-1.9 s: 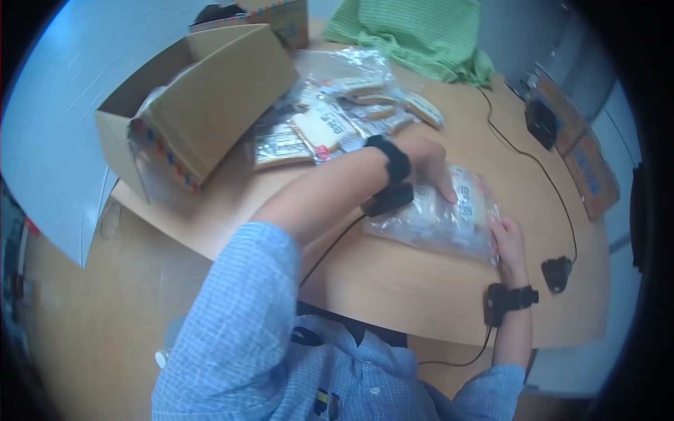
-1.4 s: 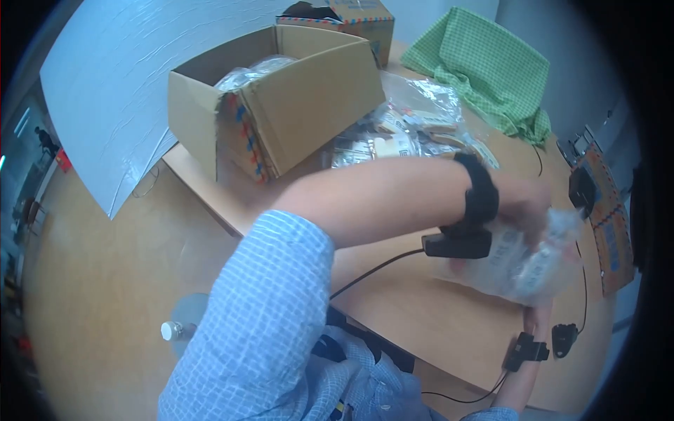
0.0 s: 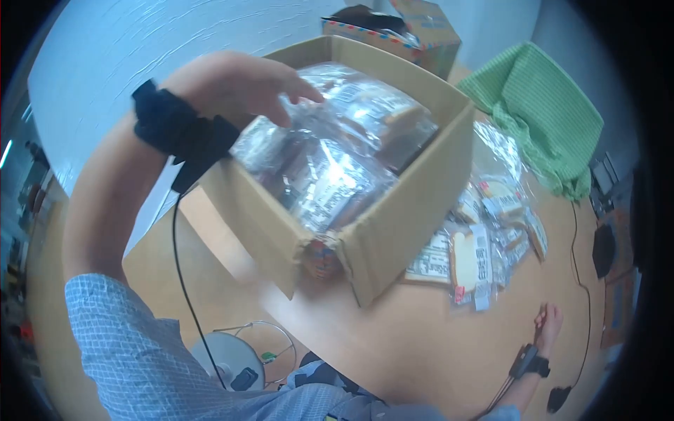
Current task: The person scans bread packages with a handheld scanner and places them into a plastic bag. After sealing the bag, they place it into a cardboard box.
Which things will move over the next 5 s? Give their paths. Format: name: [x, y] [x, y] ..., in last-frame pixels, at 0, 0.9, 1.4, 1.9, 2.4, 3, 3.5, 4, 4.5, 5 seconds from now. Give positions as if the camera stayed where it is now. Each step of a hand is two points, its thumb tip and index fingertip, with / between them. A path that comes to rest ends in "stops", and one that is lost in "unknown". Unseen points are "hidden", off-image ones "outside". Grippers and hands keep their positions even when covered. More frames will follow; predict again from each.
clear plastic bag filled with bread: [363, 114] [397, 117] hidden hidden hidden hidden hidden hidden hidden hidden
clear plastic bag with red seal strip: [497, 153] [497, 153] [497, 153] [485, 144] [483, 141] [550, 126] [561, 296] [545, 320] [542, 324] [550, 338]
left hand: [278, 121]/[321, 97] [532, 207]/[531, 171] [484, 167]/[479, 149] [464, 169]/[458, 146] [464, 162]/[457, 152] [551, 118]/[543, 108] [568, 326]/[566, 310] [508, 349]/[526, 339] [516, 346]/[519, 340] [527, 351]/[528, 351]
right hand: [550, 300]/[547, 307] [543, 297]/[540, 303] [546, 291]/[543, 297] [547, 292]/[543, 297] [547, 290]/[544, 296] [546, 289]/[543, 294] [570, 317]/[557, 308] [560, 343]/[557, 342] [554, 349]/[554, 346] [535, 366]/[545, 352]

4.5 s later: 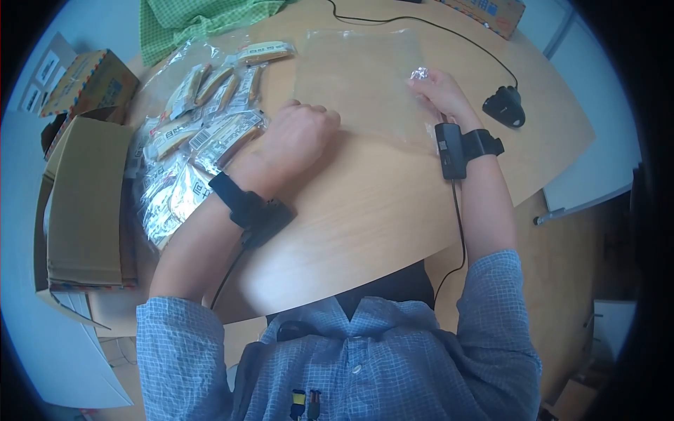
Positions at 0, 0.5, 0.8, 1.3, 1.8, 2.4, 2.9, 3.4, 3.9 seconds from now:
clear plastic bag with red seal strip: [360, 86] [364, 82] [365, 100] [353, 95] [336, 88] [342, 85] [352, 80] [363, 82] [375, 78]
wrapped bread slice: [190, 195] [190, 195] [190, 195] [190, 195] [190, 195] [216, 203] [239, 172] [311, 115] [389, 86]
left hand: [327, 137]/[325, 129] [330, 126]/[330, 124] [317, 169]/[323, 160] [341, 175]/[342, 150] [328, 137]/[307, 84] [200, 210]/[173, 165] [197, 182]/[207, 159] [279, 117]/[288, 113] [366, 95]/[370, 100]
right hand: [407, 82]/[409, 81] [377, 120]/[377, 96] [374, 117]/[372, 112] [379, 88]/[378, 83] [403, 107]/[394, 88] [417, 84]/[417, 80] [399, 104]/[397, 89] [390, 113]/[384, 94] [388, 109]/[391, 104]

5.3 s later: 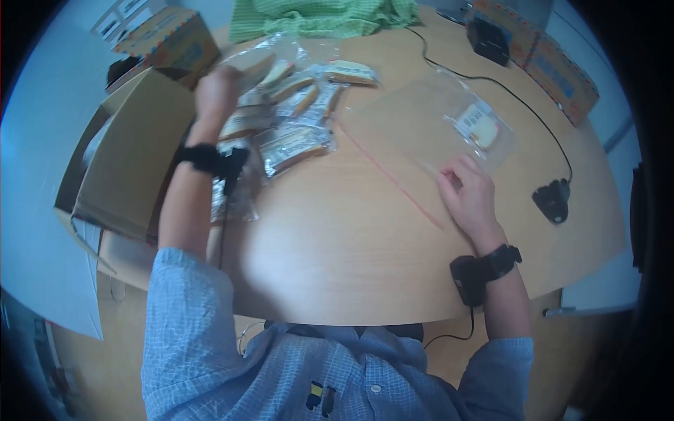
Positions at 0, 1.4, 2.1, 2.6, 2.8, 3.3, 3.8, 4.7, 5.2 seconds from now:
clear plastic bag with red seal strip: [427, 142] [452, 136] [456, 139] [440, 140] [441, 139] [450, 141] [458, 143] [468, 149] [448, 145]
wrapped bread slice: [251, 69] [447, 105] stops
wrapped bread slice: [350, 73] [350, 73] [350, 73] [350, 73] [358, 72] [344, 109] [392, 150] [487, 149] [492, 142]
left hand: [232, 74]/[231, 70] [403, 148]/[406, 117] [443, 188]/[460, 161] [329, 78]/[345, 56] [334, 80]/[345, 70] [303, 83]/[313, 92] [360, 122]/[370, 131] [463, 151]/[463, 133] [467, 194]/[474, 185]
right hand: [445, 177]/[448, 173] [443, 172]/[448, 173] [447, 173]/[449, 172] [446, 173]/[449, 173] [446, 171]/[450, 170] [454, 162]/[454, 160] [459, 175]/[458, 173] [449, 181]/[452, 182] [451, 185]/[453, 185]

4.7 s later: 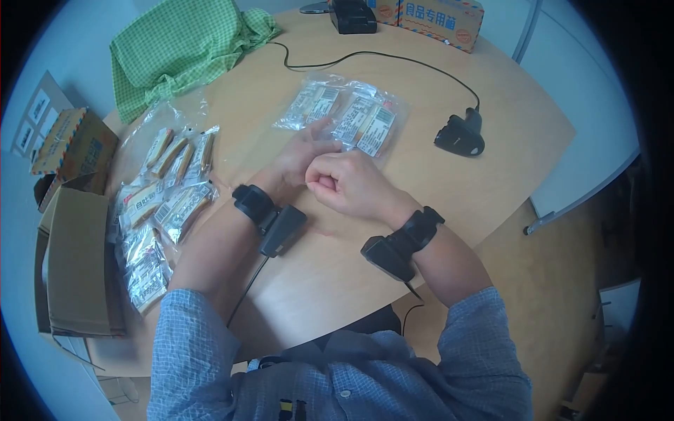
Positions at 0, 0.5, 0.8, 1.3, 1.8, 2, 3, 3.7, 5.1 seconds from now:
clear plastic bag with red seal strip: [321, 142] [299, 150] [301, 163] [286, 165] [297, 162] [298, 164] [296, 164] [309, 157] [301, 161]
wrapped bread slice: [158, 145] [158, 145] [158, 145] [160, 143] [148, 136] [193, 201] [241, 240] [303, 147] [310, 102]
left hand: [334, 141]/[333, 122] [352, 181]/[357, 168] [228, 184]/[234, 181] [162, 155]/[156, 162] [100, 158]/[110, 158] [124, 192]/[137, 195] [183, 212]/[199, 214] [273, 167]/[281, 167] [223, 191]/[231, 185]
right hand: [315, 183]/[318, 182] [319, 185]/[320, 183] [319, 183]/[323, 184] [312, 185]/[316, 185] [316, 183]/[319, 177] [306, 182]/[307, 165] [305, 179]/[307, 178] [303, 184]/[309, 184] [314, 177]/[313, 176]

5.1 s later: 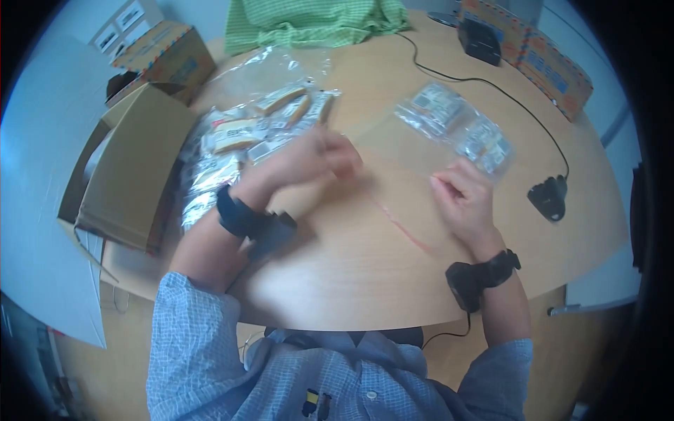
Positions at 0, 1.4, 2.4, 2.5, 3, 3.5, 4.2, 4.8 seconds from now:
clear plastic bag with red seal strip: [434, 160] [457, 164] [466, 161] [465, 162] [416, 160] [404, 164] [435, 162] [439, 166]
wrapped bread slice: [279, 101] [395, 174] [484, 147] [474, 143] stops
wrapped bread slice: [237, 134] [237, 134] [237, 134] [237, 134] [237, 134] [247, 131] [366, 206] [427, 117]
left hand: [349, 154]/[355, 152] [371, 158]/[386, 170] [474, 151]/[457, 138] [453, 154]/[436, 147] [299, 164]/[298, 164] [224, 151]/[243, 125] [333, 176]/[346, 183] [406, 133]/[405, 133]
right hand: [439, 180]/[440, 179] [441, 174]/[439, 171] [442, 172]/[442, 169] [446, 170]/[445, 168] [443, 171]/[445, 169] [434, 171]/[435, 170] [442, 174]/[437, 171] [430, 185]/[426, 179]

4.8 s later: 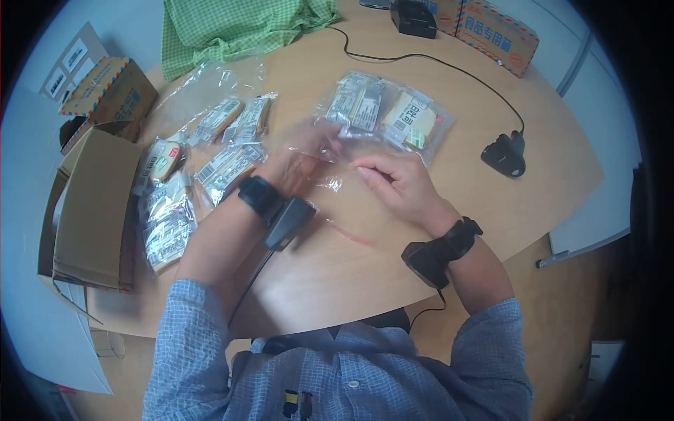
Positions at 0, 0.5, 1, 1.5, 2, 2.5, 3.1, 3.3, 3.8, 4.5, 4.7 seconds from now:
clear plastic bag with red seal strip: [369, 149] [369, 148] [367, 176] [345, 204] [347, 196] [356, 165] [358, 174] [306, 133] [35, 176] [45, 236] [45, 236]
wrapped bread slice: [413, 120] [413, 120] [414, 132] [388, 141] [391, 141] [397, 154] [412, 147] [396, 98] hidden hidden hidden
wrapped bread slice: [355, 103] [360, 93] [349, 111] [314, 145] [316, 146] [337, 155] [355, 180] [331, 130] hidden hidden hidden
left hand: [338, 124]/[337, 124] [321, 124]/[325, 118] [282, 172]/[283, 153] [271, 245]/[288, 230] [293, 234]/[311, 219] [315, 167]/[301, 107] [356, 154]/[338, 139] [305, 104]/[293, 84] [19, 203]/[15, 206] [64, 180]/[65, 175] [125, 113]/[124, 108]
right hand: [363, 170]/[357, 165] [363, 172]/[359, 165] [367, 231]/[366, 229] [371, 236]/[375, 234] [434, 217]/[425, 207] [421, 157]/[426, 175] [421, 142]/[429, 148] [421, 131]/[426, 135] [418, 132]/[423, 137] [323, 115]/[328, 120] [296, 126]/[301, 130]

